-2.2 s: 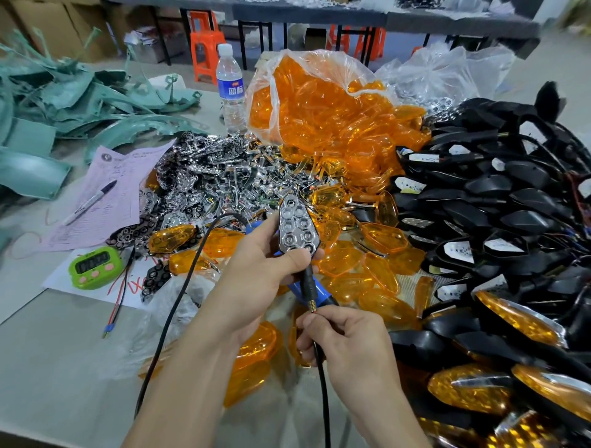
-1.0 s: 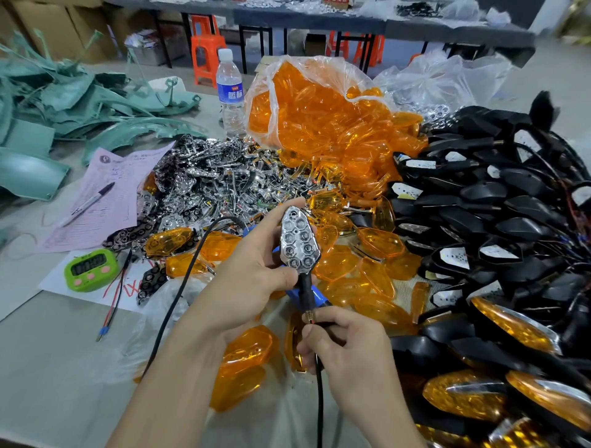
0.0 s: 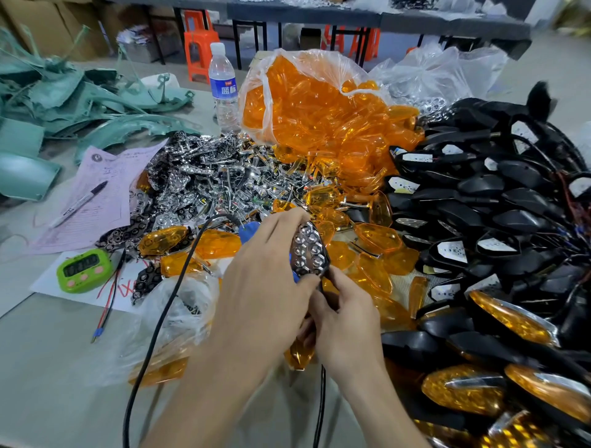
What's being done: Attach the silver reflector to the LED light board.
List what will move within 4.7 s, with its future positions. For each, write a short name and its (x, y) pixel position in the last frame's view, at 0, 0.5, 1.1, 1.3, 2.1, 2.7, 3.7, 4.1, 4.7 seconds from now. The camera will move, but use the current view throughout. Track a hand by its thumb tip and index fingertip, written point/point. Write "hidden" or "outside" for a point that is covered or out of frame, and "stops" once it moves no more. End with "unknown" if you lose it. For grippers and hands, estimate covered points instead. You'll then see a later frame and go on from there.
silver reflector: (309, 249) (290, 250) (301, 262) (272, 248) (280, 252) (287, 255) (315, 263) (317, 267) (289, 261)
LED light board in black housing with cable: (314, 268) (315, 246) (317, 265) (315, 256) (312, 260) (317, 267) (327, 289) (330, 285) (320, 274)
left hand: (315, 272)/(316, 214) (279, 238)/(278, 218) (294, 236)/(305, 214) (262, 229)/(274, 210) (308, 256)/(317, 236) (312, 256)/(323, 237) (312, 251)/(322, 231) (316, 251)/(317, 220) (282, 241)/(293, 210)
right hand: (307, 284)/(299, 268) (305, 283)/(301, 262) (303, 299)/(293, 282) (309, 292)/(304, 268) (322, 268)/(315, 248) (321, 249)/(319, 249) (331, 254)/(320, 246) (346, 258)/(327, 255) (336, 269)/(323, 260)

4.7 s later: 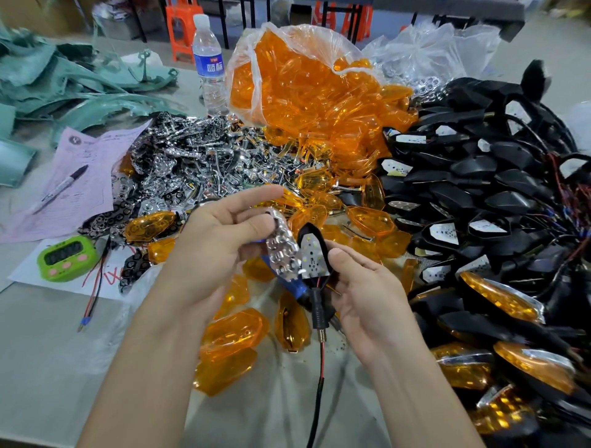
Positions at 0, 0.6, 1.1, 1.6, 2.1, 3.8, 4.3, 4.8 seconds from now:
silver reflector: (282, 246) (331, 254) (329, 239) (322, 242) (306, 250) (298, 250) (292, 248) (300, 235)
LED light board in black housing with cable: (313, 259) (310, 267) (306, 253) (300, 253) (307, 280) (295, 270) (298, 276) (304, 268)
left hand: (274, 225)/(285, 193) (312, 232)/(312, 223) (297, 253)/(313, 226) (299, 248)/(312, 220) (298, 255)/(306, 232) (287, 227)/(298, 246) (299, 241)/(307, 222) (307, 246)/(320, 234)
right hand: (330, 253)/(316, 244) (346, 225)/(318, 244) (326, 245)/(324, 247) (333, 234)/(320, 240) (319, 255)/(318, 248) unknown

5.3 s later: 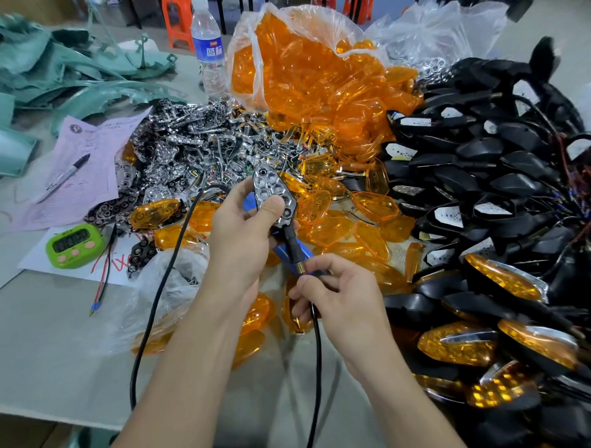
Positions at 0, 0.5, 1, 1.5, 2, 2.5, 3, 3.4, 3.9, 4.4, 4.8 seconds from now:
silver reflector: (272, 192) (279, 192) (280, 198) (282, 202) (281, 201) (286, 201) stops
LED light board in black housing with cable: (282, 220) (287, 222) (289, 226) (291, 226) (290, 225) (293, 224) (296, 224) (296, 224) (295, 230) stops
left hand: (277, 197)/(261, 178) (293, 203)/(264, 166) (309, 236)/(277, 150) (305, 238)/(276, 171) (301, 239)/(275, 172) (304, 239)/(280, 171) (307, 239)/(286, 169) (309, 237)/(283, 167) (290, 208)/(282, 167) stops
right hand: (301, 279)/(302, 265) (304, 285)/(296, 289) (310, 282)/(304, 288) (310, 284)/(305, 290) (310, 285)/(307, 292) (306, 281)/(302, 283) (307, 283)/(303, 285) (305, 280)/(302, 281) (302, 288)/(301, 286) (300, 294)/(301, 292) (304, 288)/(302, 293)

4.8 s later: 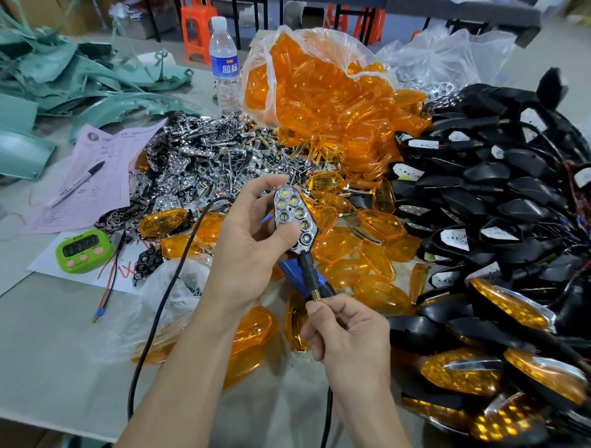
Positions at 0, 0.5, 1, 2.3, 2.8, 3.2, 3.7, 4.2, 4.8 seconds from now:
silver reflector: (295, 217) (294, 218) (287, 217) (295, 220) (296, 217) (287, 229) (298, 226) (292, 230) (288, 239)
LED light board in black housing with cable: (301, 246) (301, 248) (295, 246) (300, 250) (301, 256) (286, 258) (300, 255) (295, 260) (293, 265)
left hand: (297, 225)/(290, 184) (298, 230)/(290, 185) (291, 226)/(286, 182) (299, 237)/(295, 187) (294, 232)/(300, 188) (288, 196)/(297, 191) (290, 195)/(308, 189) (288, 202)/(297, 190) (289, 200)/(302, 209)
right hand: (307, 305)/(305, 309) (301, 304)/(300, 304) (296, 312)/(295, 315) (300, 313)/(297, 317) (302, 234)/(291, 216) (293, 232)/(278, 235) (303, 236)/(296, 220) (297, 239)/(287, 219) (290, 247)/(294, 215)

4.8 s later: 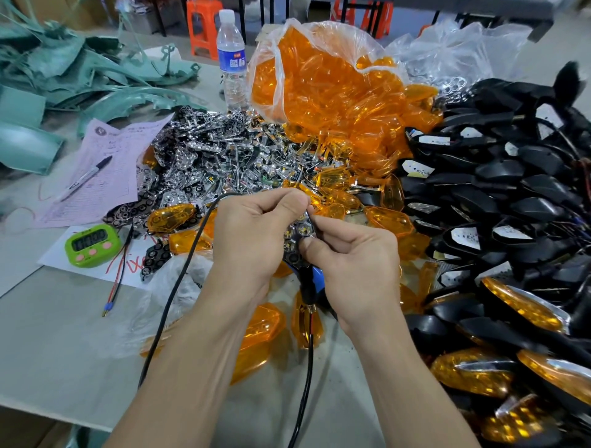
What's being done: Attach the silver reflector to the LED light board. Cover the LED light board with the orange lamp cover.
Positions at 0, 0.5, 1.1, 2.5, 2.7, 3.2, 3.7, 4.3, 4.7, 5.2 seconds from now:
silver reflector: (297, 236) (304, 243) (301, 235) (240, 259) (242, 261) (279, 246) (277, 231) hidden hidden hidden
LED light board in black housing with cable: (302, 261) (312, 267) (308, 264) (246, 290) (246, 291) (292, 290) (289, 278) (284, 262) (280, 262) (287, 252)
orange lamp cover with chrome strip: (307, 322) (307, 322) (307, 322) hidden (310, 324) (295, 257) (297, 240) (294, 244) (290, 251) (303, 242)
left hand: (298, 196)/(312, 205) (306, 201)/(319, 212) (297, 189)/(315, 202) (241, 259)/(252, 253) (244, 258)/(256, 247) (295, 249)/(304, 227) (283, 240)/(296, 225) (276, 242)/(285, 215) (280, 245)/(279, 221) (296, 243)/(287, 215)
right hand: (299, 243)/(304, 211) (305, 246)/(309, 211) (297, 249)/(306, 213) (288, 317)/(301, 299) (308, 319)/(305, 295) (323, 240)/(317, 221) (287, 254)/(299, 214) (283, 259)/(303, 214) (290, 266)/(289, 228) (290, 264)/(305, 212)

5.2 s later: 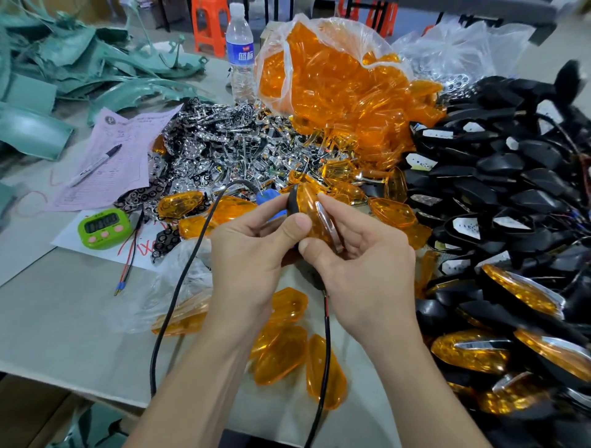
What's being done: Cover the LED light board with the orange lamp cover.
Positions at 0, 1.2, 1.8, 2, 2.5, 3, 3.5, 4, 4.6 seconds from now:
LED light board in black housing with cable: (297, 231) (326, 251) (332, 231) (332, 238) (329, 230) (331, 233) (334, 230) (351, 227) (343, 206)
orange lamp cover with chrome strip: (317, 216) (293, 211) (297, 220) (297, 226) (313, 235) (312, 241) (367, 204) (362, 245) (347, 228)
left hand: (307, 222)/(298, 196) (292, 202)/(297, 195) (295, 214)/(299, 194) (299, 219)/(305, 200) (311, 228)/(317, 204) (294, 199)/(317, 205) (354, 241)/(359, 216) (346, 249)/(348, 203) (335, 212)/(362, 193)
right hand: (300, 242)/(315, 194) (316, 219)/(311, 204) (313, 234)/(305, 197) (315, 237)/(306, 201) (307, 253)/(316, 212) (306, 240)/(309, 215) (373, 205)/(348, 194) (343, 269)/(342, 209) (327, 248)/(338, 199)

